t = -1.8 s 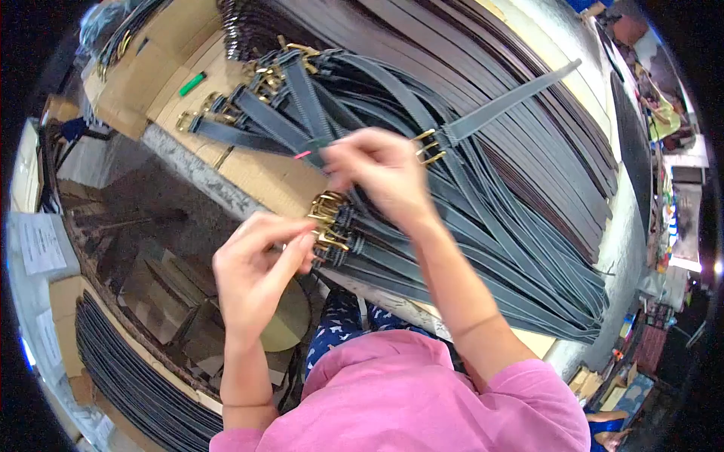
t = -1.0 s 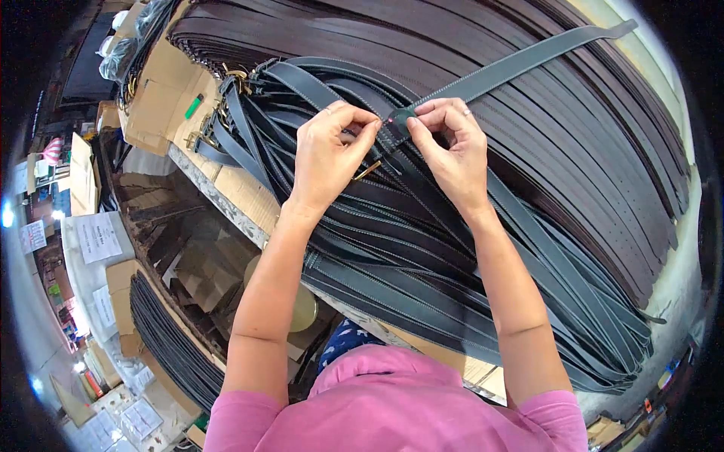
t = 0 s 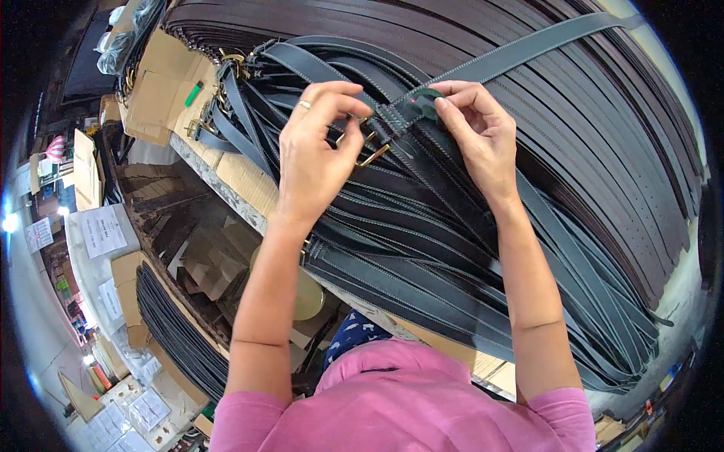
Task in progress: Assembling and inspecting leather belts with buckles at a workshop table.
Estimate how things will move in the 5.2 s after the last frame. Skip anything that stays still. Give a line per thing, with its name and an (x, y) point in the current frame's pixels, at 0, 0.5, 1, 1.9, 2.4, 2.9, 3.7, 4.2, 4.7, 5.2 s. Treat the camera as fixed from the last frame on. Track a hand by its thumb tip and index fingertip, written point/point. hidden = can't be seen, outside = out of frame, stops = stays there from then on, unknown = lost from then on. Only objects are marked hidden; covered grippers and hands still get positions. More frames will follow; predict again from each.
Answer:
black stitched belt with brass buckle: (509, 56) (520, 62) (510, 64) (477, 64) (463, 61) (473, 65) (476, 68) (483, 63) (568, 67) (517, 42)
small dark green thread cutter with pink tip: (428, 99) (424, 112) (414, 125) (384, 119) (385, 117) (411, 104) (403, 137) (400, 139) (413, 127) (390, 75)
left hand: (364, 119)/(367, 106) (388, 133)/(390, 124) (384, 134)/(387, 126) (359, 131)/(357, 125) (365, 127)/(362, 123) (348, 131)/(346, 121) (383, 140)/(379, 138) (379, 136)/(373, 138) (350, 146)/(354, 122) (328, 98)/(336, 94)
right hand: (436, 104)/(438, 109) (433, 119)/(440, 122) (423, 131)/(433, 131) (396, 124)/(409, 120) (396, 123)/(409, 120) (420, 113)/(427, 115) (413, 148)/(424, 143) (411, 147)/(422, 142) (417, 136)/(428, 138) (398, 81)/(404, 83)

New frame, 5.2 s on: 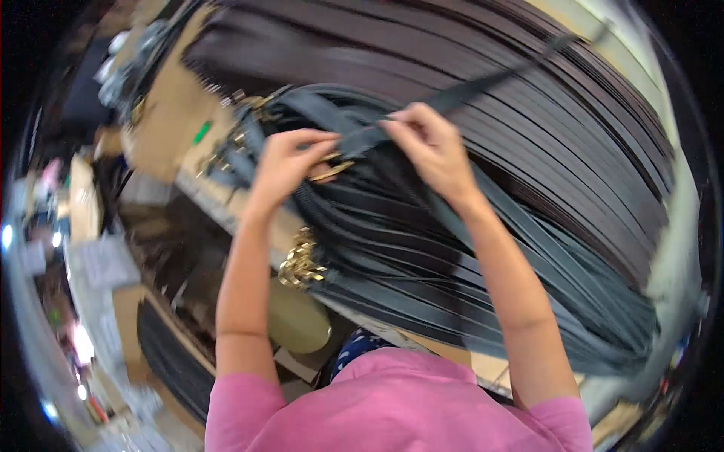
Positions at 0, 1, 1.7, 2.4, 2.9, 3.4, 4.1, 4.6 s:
black stitched belt with brass buckle: (475, 87) (435, 94) (445, 90) (442, 90) (437, 95) (445, 92) (442, 88) (477, 74)
small dark green thread cutter with pink tip: (380, 122) (342, 143) (364, 129) (358, 134) (353, 154) (376, 137) (367, 144) (400, 114)
left hand: (328, 144)/(333, 140) (323, 144)/(321, 144) (347, 158)/(343, 153) (331, 155)/(329, 156) (331, 161)/(329, 160) (372, 177)/(355, 167) (358, 164)/(351, 162) (342, 176)/(329, 150)
right hand: (387, 127)/(391, 128) (351, 144)/(361, 142) (373, 127)/(377, 129) (365, 137)/(374, 136) (363, 159)/(373, 153) (385, 139)/(391, 135) (379, 150)/(386, 142) (408, 115)/(407, 122)

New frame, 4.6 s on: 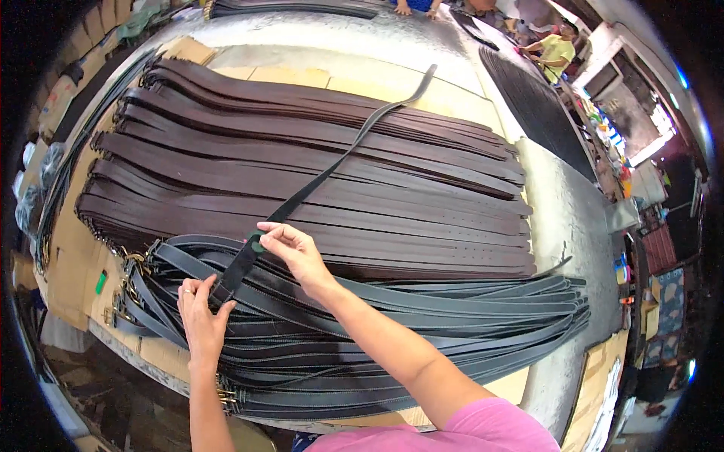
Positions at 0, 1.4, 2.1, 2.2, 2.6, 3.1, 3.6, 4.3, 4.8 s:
black stitched belt with brass buckle: (311, 188) outside outside outside hidden hidden hidden hidden hidden
small dark green thread cutter with pink tip: (257, 242) (546, 51) (449, 300) (434, 306) (426, 335) (424, 391) (442, 427) (447, 428) (442, 423)
left hand: (227, 304)/(212, 284) (180, 29)/outside (88, 393)/(81, 387) (88, 403)/(82, 400) (98, 415)/(91, 407) (179, 395)/(175, 387) (210, 382)/(207, 367) (210, 390)/(208, 379) (210, 379)/(207, 366)
right hand: (262, 241)/(264, 247) (568, 59)/(541, 48) (462, 301)/(458, 307) (447, 304)/(442, 310) (440, 332)/(436, 334) (431, 386)/(430, 392) (446, 427)/(448, 427) (451, 423)/(458, 424) (445, 419)/(451, 419)

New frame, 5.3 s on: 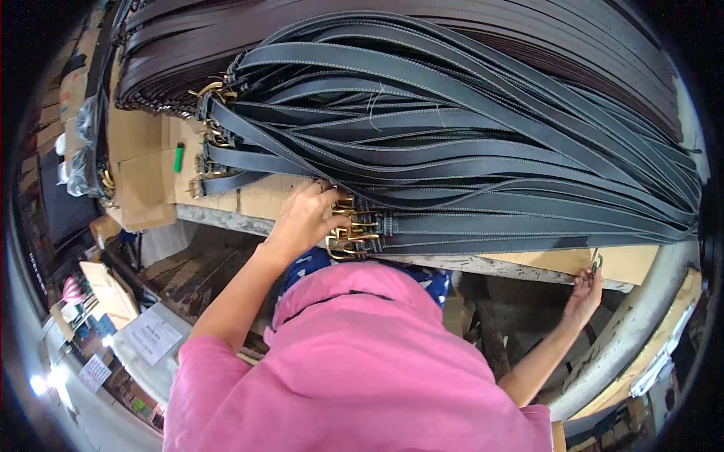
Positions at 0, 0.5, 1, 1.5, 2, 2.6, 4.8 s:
black stitched belt with brass buckle: (419, 205) (419, 205) (391, 166) (387, 190) (348, 198) (391, 207) (535, 249)
small dark green thread cutter with pink tip: (596, 264) (577, 277) (499, 182) (501, 197) (510, 237) (503, 219) hidden
left hand: (346, 222)/(342, 197) (301, 203)/(299, 187) (238, 109)/(234, 88) (172, 182)/(173, 189) (180, 230)/(181, 243) (179, 217)/(173, 220) (274, 251)/(275, 242)
right hand: (599, 273)/(594, 267) (575, 286)/(575, 267) (510, 195)/(497, 188) (506, 208)/(490, 199) (513, 240)/(498, 237) (505, 224)/(491, 223) unknown

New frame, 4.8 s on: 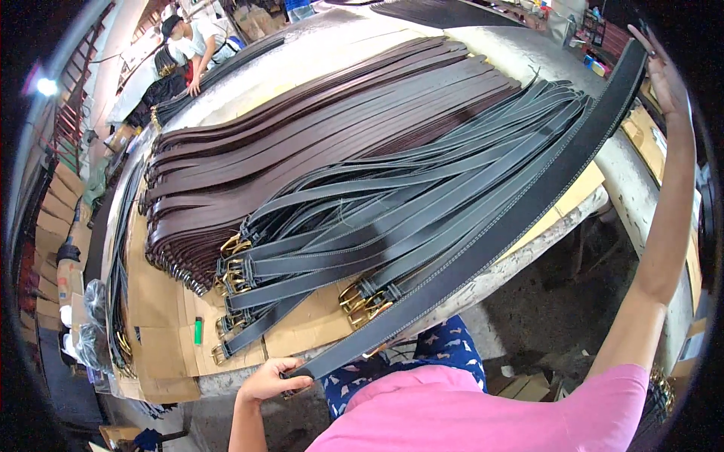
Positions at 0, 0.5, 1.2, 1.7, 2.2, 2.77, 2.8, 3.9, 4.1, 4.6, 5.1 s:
black stitched belt with brass buckle: (503, 232) (519, 191) (444, 231) (431, 250) (418, 258) (414, 263) (414, 263) (402, 273) stops
small dark green thread cutter with pink tip: hidden hidden (484, 178) (360, 281) (357, 291) (353, 297) (353, 297) (351, 301) (351, 306) (349, 313) (352, 314)
left hand: (310, 382)/(308, 377) (280, 368)/(279, 369) (340, 300)/(343, 298) (330, 307)/(331, 299) (343, 299)/(342, 295) (344, 302)/(339, 298) (343, 302)/(339, 298) (362, 319)/(355, 318) (348, 323)/(348, 322) (341, 323)/(341, 322) (341, 322)/(341, 321)

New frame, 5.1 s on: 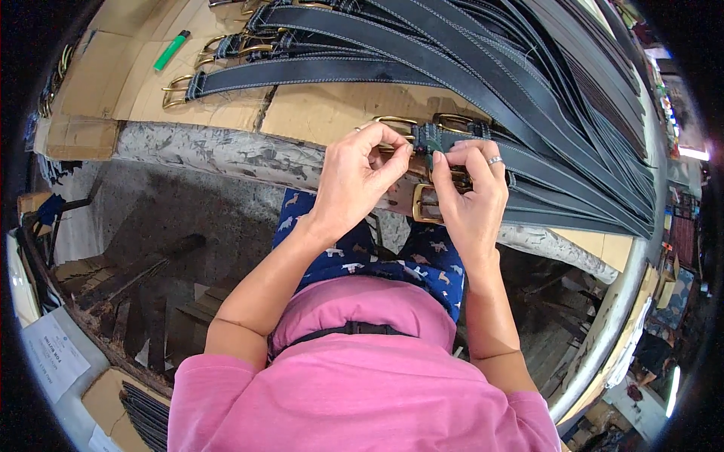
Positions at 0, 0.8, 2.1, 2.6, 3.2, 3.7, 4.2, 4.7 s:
black stitched belt with brass buckle: (543, 171) (563, 182) (555, 177) (556, 175) (546, 173) (547, 174) (578, 191) (598, 189)
small dark green thread cutter with pink tip: (432, 154) (473, 158) (444, 158) (461, 129) (430, 124) (430, 124) (489, 114) (510, 121)
left hand: (407, 151)/(402, 150) (427, 148)/(427, 142) (414, 152)/(426, 143) (410, 127)/(408, 120) (413, 130)/(407, 125) (417, 129)/(411, 122) (407, 156)/(417, 120) (407, 108)/(421, 109)
right hand: (438, 159)/(450, 163) (485, 165)/(486, 175) (452, 164)/(464, 171) (467, 136)/(477, 145) (441, 122)/(455, 129) (439, 122)/(454, 128) (496, 113)/(501, 128) (524, 121)/(517, 128)

